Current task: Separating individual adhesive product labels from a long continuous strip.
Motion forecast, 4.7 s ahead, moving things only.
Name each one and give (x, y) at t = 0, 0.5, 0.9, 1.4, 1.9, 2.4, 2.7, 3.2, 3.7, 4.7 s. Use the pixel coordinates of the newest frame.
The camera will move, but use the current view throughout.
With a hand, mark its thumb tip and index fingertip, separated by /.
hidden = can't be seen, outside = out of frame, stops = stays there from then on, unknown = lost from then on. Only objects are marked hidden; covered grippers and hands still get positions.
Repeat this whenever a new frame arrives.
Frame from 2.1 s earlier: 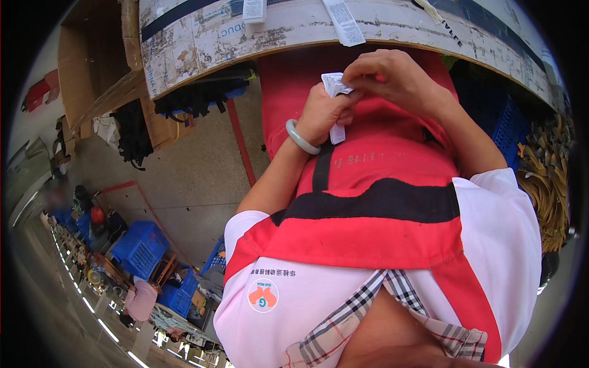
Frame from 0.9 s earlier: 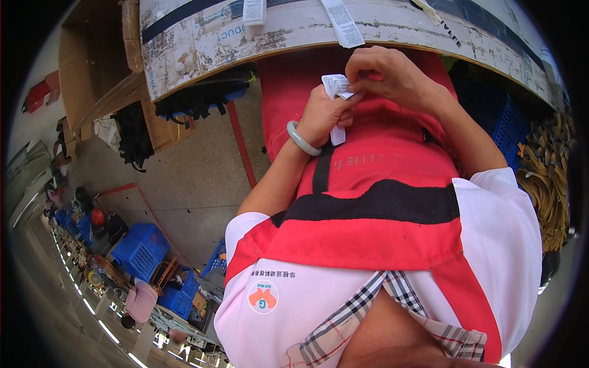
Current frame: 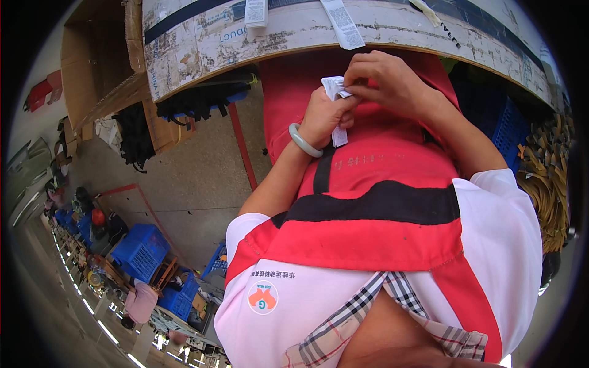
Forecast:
left hand: (358, 96)/(353, 95) (358, 95)/(353, 95) (358, 95)/(355, 95) (360, 98)/(356, 97) (356, 93)/(354, 96) (354, 91)/(355, 96) (362, 93)/(368, 99) (357, 90)/(357, 93) (363, 99)/(358, 98) (363, 99)/(363, 105)
right hand: (354, 88)/(352, 81) (355, 86)/(352, 78) (356, 84)/(352, 79) (355, 85)/(353, 79) (359, 85)/(358, 79) (354, 88)/(345, 71) (349, 82)/(350, 82) (356, 87)/(357, 80) (354, 87)/(354, 80) (354, 100)/(348, 78)

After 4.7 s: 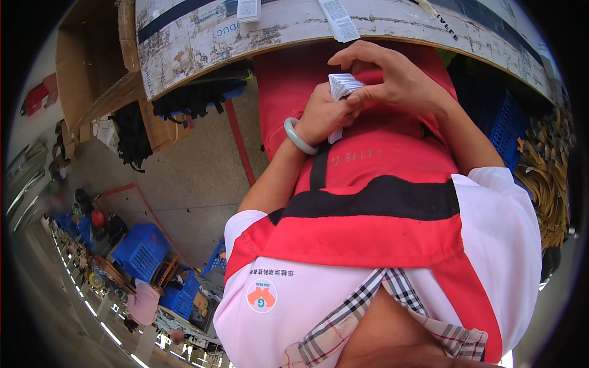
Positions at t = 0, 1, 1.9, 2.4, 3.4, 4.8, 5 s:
bundle of folded white labels: (342, 87) (337, 85) (335, 84) (337, 85) (337, 87) (291, 5) (293, 15)
left hand: (361, 93)/(361, 99) (353, 101)/(356, 92) (356, 96)/(356, 95) (352, 99)/(354, 96) (357, 94)/(362, 98) outside (309, 13)/(309, 2)
right hand: (351, 94)/(344, 71) (360, 89)/(360, 82) (353, 88)/(355, 81) (356, 83)/(357, 80) (358, 63)/(355, 52) outside (335, 3)/outside

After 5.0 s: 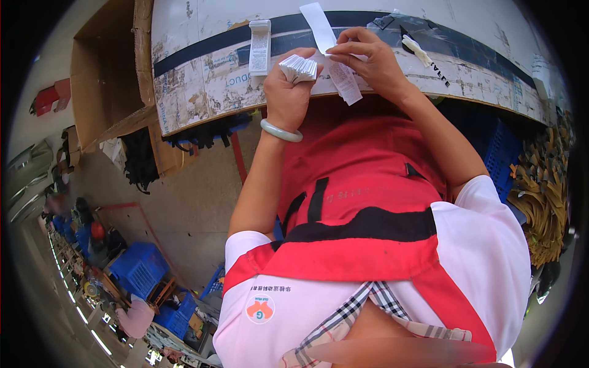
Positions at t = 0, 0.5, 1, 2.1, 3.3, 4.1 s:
bundle of folded white labels: (298, 70) (302, 86) (304, 92) (303, 91) (319, 114) (302, 89)
white printed label: (329, 53) (334, 80) (334, 91) hidden hidden hidden
white printed label: hidden hidden hidden (333, 57) (325, 119) hidden
left hand: (313, 68)/(313, 57) (324, 88)/(325, 76) (328, 92)/(325, 84) (324, 91)/(327, 89) (316, 82)/(341, 93) (317, 88)/(317, 76)
right hand: (336, 58)/(331, 53) (346, 80)/(341, 72) (345, 89)/(340, 81) (337, 55)/(334, 47) (330, 91)/(329, 89) (338, 79)/(333, 75)

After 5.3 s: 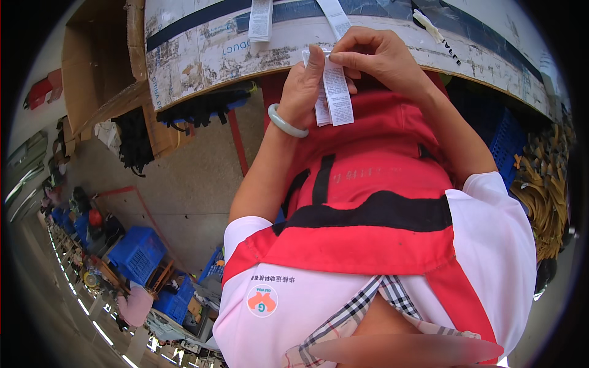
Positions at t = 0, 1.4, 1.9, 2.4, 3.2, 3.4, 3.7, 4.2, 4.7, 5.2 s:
bundle of folded white labels: (321, 90) (307, 61) (322, 84) (325, 74) (316, 65) (299, 53) (302, 54) (299, 54) (304, 59) (303, 62)
white printed label: hidden (336, 67) (329, 89) hidden hidden hidden hidden hidden hidden hidden
white printed label: hidden hidden hidden hidden (339, 23) (339, 23) (336, 23) (330, 58) (332, 65) (334, 71)
left hand: (328, 51)/(348, 63) (328, 59)/(329, 50) (328, 55)/(346, 65) (346, 83)/(351, 88) (347, 70)/(351, 65) (326, 50)/(327, 44) (328, 51)/(331, 46) (317, 54)/(319, 44) (323, 61)/(322, 49) (325, 60)/(324, 50)
right hand: (339, 61)/(335, 60) (345, 53)/(341, 51) (337, 57)/(333, 57) (343, 84)/(327, 59) (341, 15)/(339, 9) (337, 19)/(335, 11) (334, 14)/(336, 11) (338, 40)/(335, 35) (338, 49)/(334, 46) (341, 55)/(339, 54)

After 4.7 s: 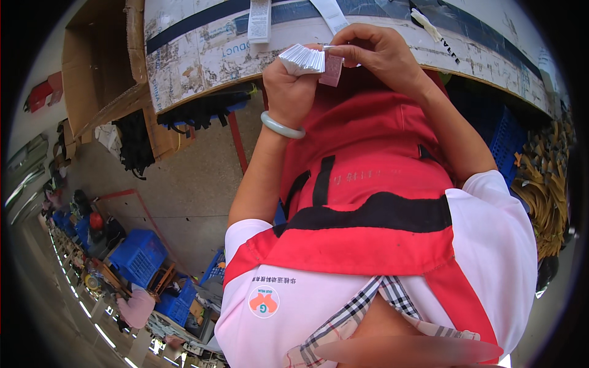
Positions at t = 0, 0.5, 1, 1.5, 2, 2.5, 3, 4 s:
bundle of folded white labels: (303, 61) (302, 64) (305, 67) (303, 69) (321, 94) (315, 85) stops
white printed label: (331, 66) (334, 72) (334, 73) (335, 72) (334, 98) hidden hidden hidden
left hand: (322, 62)/(321, 50) (324, 62)/(323, 52) (327, 62)/(327, 55) (327, 65)/(327, 58) (311, 56)/(344, 73) (327, 70)/(338, 72) (331, 70)/(338, 71) (333, 78)/(337, 78)
right hand: (337, 51)/(333, 48) (339, 56)/(338, 55) (340, 61)/(340, 57) (344, 62)/(339, 59) (337, 66)/(334, 68) (420, 22)/(419, 11) (424, 23)/(425, 15) (434, 71)/(438, 68)

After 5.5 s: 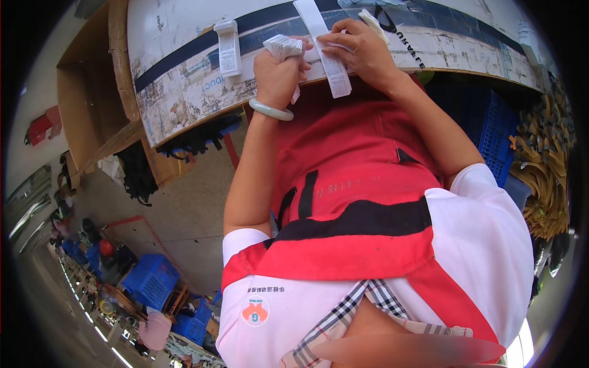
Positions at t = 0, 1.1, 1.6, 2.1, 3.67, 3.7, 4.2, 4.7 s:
bundle of folded white labels: (283, 50) (290, 87) (297, 91) (290, 81) (290, 78) (293, 78) (290, 84) (288, 90)
white printed label: (324, 50) (325, 107) (311, 119) hidden hidden hidden hidden hidden
white printed label: hidden hidden (328, 52) (316, 82) hidden hidden hidden hidden
white printed label: hidden hidden hidden hidden (326, 53) (325, 52) (318, 85) (319, 87)
left hand: (303, 46)/(309, 43) (313, 85)/(316, 82) (315, 87)/(322, 85) (307, 84)/(306, 69) (305, 83)/(312, 72) (306, 83)/(312, 72) (303, 83)/(307, 71) (303, 89)/(304, 75)
right hand: (330, 46)/(325, 37) (329, 93)/(330, 93) (327, 49)/(321, 42) (329, 70)/(322, 61) (326, 46)/(326, 41) (325, 46)/(325, 41) (325, 72)/(320, 67) (326, 79)/(322, 75)

